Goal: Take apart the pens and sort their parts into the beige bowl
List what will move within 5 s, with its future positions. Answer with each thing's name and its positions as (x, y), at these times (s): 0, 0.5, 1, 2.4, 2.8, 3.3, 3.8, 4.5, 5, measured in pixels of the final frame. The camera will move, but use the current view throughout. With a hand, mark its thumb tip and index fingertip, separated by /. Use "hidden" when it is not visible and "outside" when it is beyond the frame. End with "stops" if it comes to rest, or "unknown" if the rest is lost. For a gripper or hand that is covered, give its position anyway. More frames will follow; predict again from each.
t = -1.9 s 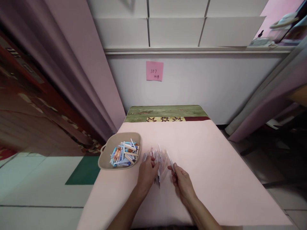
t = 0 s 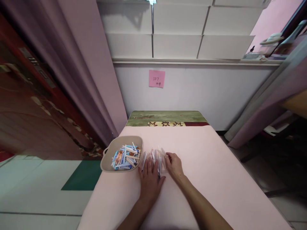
left hand: (160, 175)/(158, 161) (139, 182)/(136, 178) (125, 168)/(127, 169) (157, 169)/(148, 160) (157, 169)/(149, 161) (167, 179)/(164, 163) (163, 173)/(158, 159) (161, 182)/(161, 167) (159, 182)/(161, 169)
right hand: (167, 156)/(166, 153) (171, 156)/(169, 152) (168, 158)/(167, 153) (171, 155)/(170, 150) (170, 155)/(167, 149) (175, 160)/(172, 157) (170, 170)/(168, 161) (170, 171)/(168, 168) (165, 161)/(164, 158)

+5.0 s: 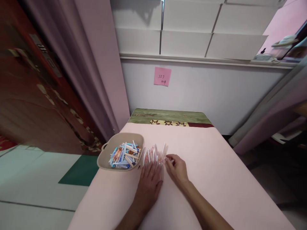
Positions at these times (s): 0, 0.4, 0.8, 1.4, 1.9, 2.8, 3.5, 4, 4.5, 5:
white pen refill: hidden hidden hidden hidden hidden hidden (168, 181) (168, 181) (168, 181) (168, 172)
left hand: (159, 181)/(162, 167) (161, 184)/(166, 170) (160, 181)/(157, 164) (164, 183)/(162, 171) (151, 175)/(153, 170) (156, 178)/(157, 171) (161, 173)/(160, 180) (178, 128)/(183, 150) (179, 127)/(185, 149) (158, 177)/(159, 182)
right hand: (167, 159)/(166, 156) (157, 148)/(158, 150) (175, 156)/(176, 163) (174, 164)/(171, 163) (169, 175)/(169, 175) (172, 182)/(173, 184) (177, 169)/(177, 183) (195, 127)/(189, 147) (196, 125)/(191, 145) (169, 180)/(171, 183)

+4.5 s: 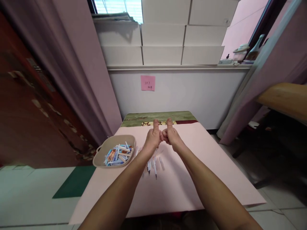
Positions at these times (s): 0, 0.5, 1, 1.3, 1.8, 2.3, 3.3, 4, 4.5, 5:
white pen refill: (155, 169) (156, 163) (155, 166) (153, 166) (173, 151) (176, 156) (175, 156) (173, 158) (173, 159) (168, 162)
left hand: (156, 122)/(164, 138) (146, 166)/(148, 171) (146, 170)/(147, 174) (156, 174)/(157, 177) (146, 167)/(145, 168) (154, 162)/(152, 166) (160, 175)/(158, 176) (159, 178)/(159, 180) (159, 179)/(159, 180) (161, 179)/(161, 181)
right hand: (169, 119)/(167, 135) (157, 169)/(160, 171) (159, 176)/(159, 178) (158, 181)/(158, 185) (171, 156)/(172, 160) (174, 158)/(173, 161) (178, 155)/(175, 159) (176, 157)/(173, 161) (175, 158)/(173, 162) (168, 161)/(167, 166)

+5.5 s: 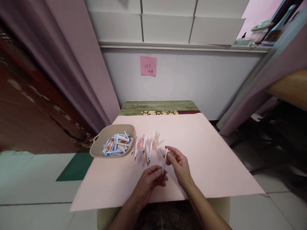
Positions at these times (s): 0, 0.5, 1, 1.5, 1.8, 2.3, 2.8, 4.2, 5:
translucent lilac pen barrel: (164, 167) (163, 169) (149, 166) (151, 170) (150, 169) (154, 170) (161, 170) (164, 168) (162, 166)
white pen refill: (166, 156) (165, 162) (146, 157) (149, 161) (148, 161) (154, 159) (162, 158) hidden hidden
translucent lilac pen top: hidden (161, 153) (161, 153) (161, 152) (162, 153) (169, 144) (171, 143) (166, 147) (163, 148)
left hand: (162, 170)/(166, 172) (164, 173)/(165, 175) (149, 164)/(151, 163) (150, 169)/(152, 166) (150, 168)/(150, 164) (154, 166)/(154, 158) (163, 166)/(163, 160) (165, 167)/(165, 165) (164, 167)/(164, 163)
right hand: (170, 154)/(167, 150) (167, 156)/(165, 154) (168, 150)/(168, 148) (165, 157)/(166, 158) (168, 157)/(168, 158) (168, 150)/(170, 150) (171, 145)/(169, 148) (165, 151)/(164, 155) (162, 153)/(163, 157)

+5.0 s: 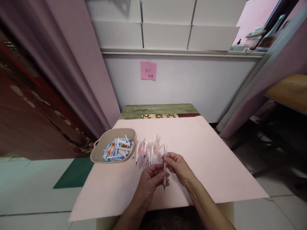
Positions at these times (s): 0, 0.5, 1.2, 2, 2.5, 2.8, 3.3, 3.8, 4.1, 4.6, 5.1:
translucent lilac pen barrel: (165, 171) (164, 169) (164, 168) (161, 168) (158, 158) (159, 158) (162, 158) (161, 161) (160, 158) (159, 158) (156, 153)
left hand: (166, 172)/(166, 167) (166, 172)/(163, 166) (165, 171)/(163, 166) (162, 171)/(160, 166) (160, 159)/(158, 157) (160, 160)/(161, 156) (164, 162)/(166, 164) (162, 162)/(165, 165) (162, 162)/(164, 165) (161, 160)/(165, 163) (160, 157)/(161, 156)
right hand: (164, 158)/(165, 161) (167, 159)/(159, 160) (163, 161)/(158, 159) (162, 160)/(156, 159) (158, 151)/(156, 156) (160, 152)/(154, 156) (161, 155)/(158, 159) (162, 154)/(155, 157) (162, 153)/(156, 158) (163, 152)/(155, 158) (160, 164)/(163, 161)

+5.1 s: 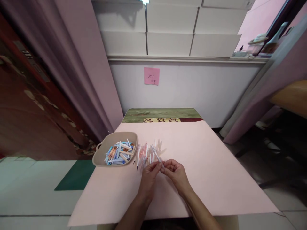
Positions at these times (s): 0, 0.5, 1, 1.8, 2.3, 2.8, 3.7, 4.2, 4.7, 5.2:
translucent lilac pen barrel: (158, 158) (155, 160) (153, 162) (155, 163) (153, 165) (158, 153) (198, 132) stops
left hand: (161, 163)/(163, 162) (159, 163)/(158, 164) (157, 165)/(154, 166) (158, 166)/(159, 165) (158, 169)/(162, 170) (162, 156)/(161, 158) (148, 161)/(148, 163) (151, 153)/(151, 155) (151, 151)/(150, 153) (156, 163)/(155, 169)
right hand: (161, 170)/(165, 167) (159, 171)/(159, 173) (157, 171)/(155, 177) (158, 173)/(155, 179) (156, 174)/(152, 178) (159, 167)/(160, 166) (200, 137)/(200, 138) (185, 141)/(185, 142) (157, 151)/(161, 157) (161, 153)/(162, 157)

